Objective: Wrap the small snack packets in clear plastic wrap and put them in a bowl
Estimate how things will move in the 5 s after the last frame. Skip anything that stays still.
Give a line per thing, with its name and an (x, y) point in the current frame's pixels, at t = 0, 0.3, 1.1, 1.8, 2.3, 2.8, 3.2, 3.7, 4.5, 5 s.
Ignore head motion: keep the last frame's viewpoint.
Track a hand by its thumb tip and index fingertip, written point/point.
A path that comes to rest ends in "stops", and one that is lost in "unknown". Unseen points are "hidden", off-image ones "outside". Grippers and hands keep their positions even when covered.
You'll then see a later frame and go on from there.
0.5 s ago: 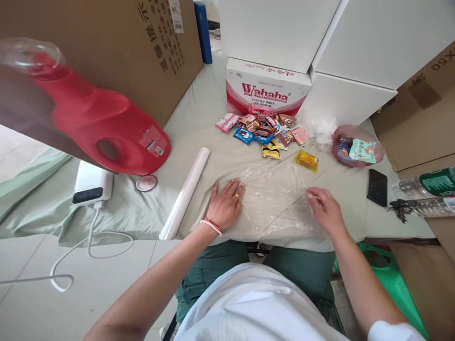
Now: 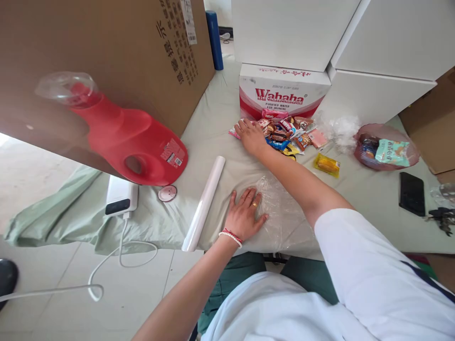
clear plastic wrap sheet: (279, 213) (279, 213) (295, 209) (294, 204) (295, 212) (294, 210) (294, 206) (293, 206) (291, 208) (290, 204)
pink snack packet: (235, 133) (230, 132) (291, 207) (291, 207) (287, 206) (284, 206) (284, 206) (284, 206) (284, 206) (291, 212)
pink snack packet: (274, 116) (274, 116) (274, 116) (274, 116) (274, 116) (274, 116) (271, 115) (281, 145) (281, 204) (289, 202)
left hand: (267, 214)/(262, 195) (266, 215)/(262, 194) (265, 216)/(262, 194) (269, 226)/(263, 194) (265, 226)/(273, 208) (264, 232)/(267, 202) (264, 223)/(268, 203) (266, 222)/(268, 202) (265, 224)/(265, 198) (257, 221)/(267, 209)
right hand: (243, 133)/(236, 130) (239, 134)/(234, 131) (264, 146)/(260, 141) (300, 188)/(294, 186) (295, 214)/(287, 200) (299, 175)/(299, 180) (276, 114)/(279, 110) (292, 151)/(293, 152) (286, 216)/(279, 195) (297, 218)/(293, 194)

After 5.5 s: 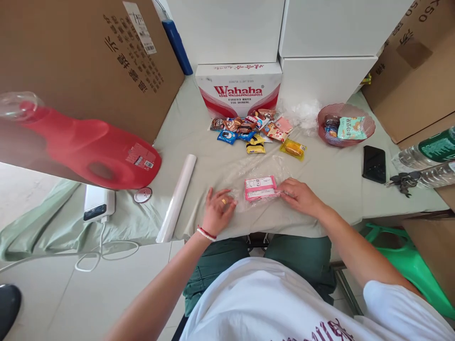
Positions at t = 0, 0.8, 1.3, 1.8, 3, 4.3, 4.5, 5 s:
clear plastic wrap sheet: (260, 188) (258, 184) (255, 186) (248, 190) (254, 188) (261, 185) (261, 186) (248, 183)
pink snack packet: (260, 188) (260, 188) (258, 184) (255, 188) (254, 187) (256, 186) (256, 187) (250, 181)
left hand: (234, 201)/(234, 204) (231, 186)/(229, 186) (227, 182)/(229, 181) (218, 180)/(219, 180) (229, 201)/(235, 201) (258, 198)/(261, 189) (258, 202)/(261, 187) (254, 199)/(261, 189)
right hand: (278, 192)/(273, 194) (256, 166)/(252, 166) (257, 196)/(248, 186) (257, 191)/(248, 181) (258, 197)/(244, 190) (281, 180)/(276, 176) (279, 174)/(287, 171) (256, 182)/(255, 186)

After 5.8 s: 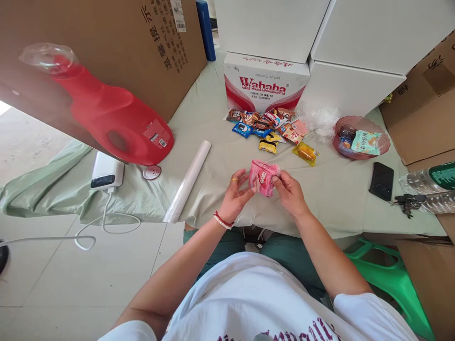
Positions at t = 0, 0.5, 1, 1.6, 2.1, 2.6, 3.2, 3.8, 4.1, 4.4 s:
clear plastic wrap sheet: (264, 177) (319, 153) (343, 137) (347, 138) stops
pink snack packet: (264, 177) (319, 153) (343, 137) (347, 138) stops
clear plastic wrap sheet: hidden hidden hidden (316, 144) (278, 194) (273, 186) (254, 189) (257, 184) (256, 187) (258, 197)
left hand: (254, 188)/(247, 173) (247, 194)/(245, 182) (227, 202)/(233, 195) (228, 202)/(230, 199) (276, 197)/(271, 195) (243, 177)/(237, 182) (233, 172)/(232, 182) (248, 182)/(254, 198) (245, 181)/(243, 189) (229, 176)/(230, 183)
right hand: (270, 177)/(264, 177) (326, 154)/(330, 148) (345, 126)/(347, 135) (323, 144)/(320, 145) (288, 191)/(284, 187) (298, 194)/(299, 195) (271, 186)/(270, 188) (271, 188)/(268, 190) (269, 190)/(268, 192) (286, 179)/(287, 183)

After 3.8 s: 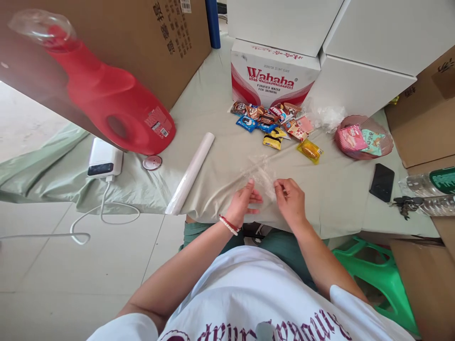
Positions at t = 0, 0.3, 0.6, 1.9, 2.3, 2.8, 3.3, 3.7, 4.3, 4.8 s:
brown and white snack packet: (279, 113) (279, 113) (279, 113) (279, 113) (279, 113) (279, 113) (276, 110) (281, 114) (264, 177) (266, 178)
clear plastic wrap sheet: (262, 180) (260, 182) (261, 193) (274, 192) (278, 192) (278, 182) (272, 181) (272, 183) (271, 186) (270, 187)
left hand: (252, 177)/(257, 193) (250, 176)/(247, 184) (232, 170)/(233, 177) (247, 193)/(240, 172) (247, 170)/(245, 169) (258, 176)/(260, 171) (249, 175)/(247, 162) (254, 181)/(247, 162) (255, 182)/(246, 161) (251, 179)/(242, 159)
right hand: (276, 184)/(272, 186) (273, 186)/(272, 188) (290, 176)/(291, 180) (308, 162)/(305, 161) (253, 212)/(247, 198) (247, 194)/(242, 183) (272, 115)/(270, 119) (275, 114)/(283, 115) (264, 183)/(261, 172) (268, 186)/(265, 170)

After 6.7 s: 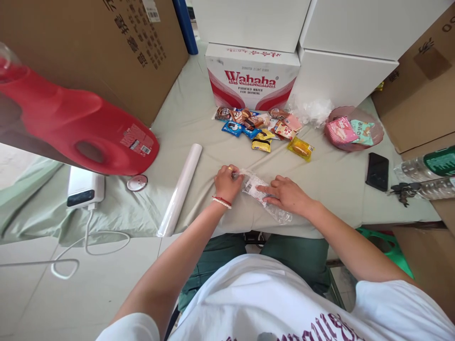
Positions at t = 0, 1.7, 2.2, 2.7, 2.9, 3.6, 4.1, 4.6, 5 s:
brown and white snack packet: (256, 187) (251, 182) (363, 125) (348, 116) (352, 115) stops
clear plastic wrap sheet: (262, 193) (251, 181) (363, 125) (348, 116) (352, 115) stops
clear plastic wrap sheet: hidden hidden hidden hidden hidden (310, 138) (275, 197) (260, 188) (265, 194)
left hand: (240, 176)/(239, 174) (230, 205)/(234, 196) (226, 202)/(229, 192) (225, 201)/(229, 193) (225, 201)/(229, 193) (225, 202)/(227, 195) (276, 200)/(272, 193) (271, 203)/(267, 205) (247, 190)/(244, 195)
right hand: (264, 200)/(256, 189) (243, 191)/(251, 178) (350, 127)/(341, 127) (357, 104)/(359, 114) (357, 101)/(362, 103) (310, 148)/(316, 153) (280, 220)/(282, 224) (267, 205)/(265, 205) (284, 200)/(287, 203)

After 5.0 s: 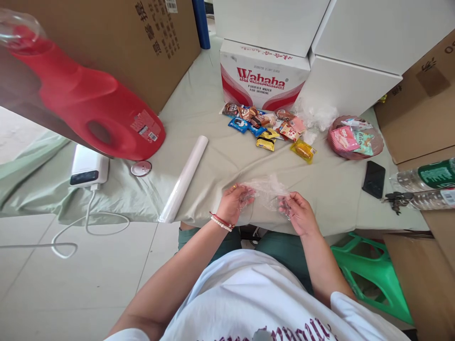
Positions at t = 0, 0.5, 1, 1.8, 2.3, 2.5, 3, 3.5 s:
clear plastic wrap sheet: (266, 190) (260, 200) (260, 195) (269, 194) (266, 186) stops
peach and red snack packet: (289, 132) (289, 132) (289, 132) (289, 132) (289, 132) (289, 132) (297, 125) (281, 111)
left hand: (250, 185)/(246, 189) (240, 178)/(246, 199) (247, 188)/(254, 173) (251, 184)/(250, 172) (245, 181)/(243, 166) stops
right hand: (285, 197)/(286, 201) (271, 196)/(273, 183) (272, 178)/(271, 179) (295, 178)/(294, 178) (292, 165)/(297, 162) (297, 157)/(299, 159) (293, 130)/(299, 129) (283, 118)/(289, 108)

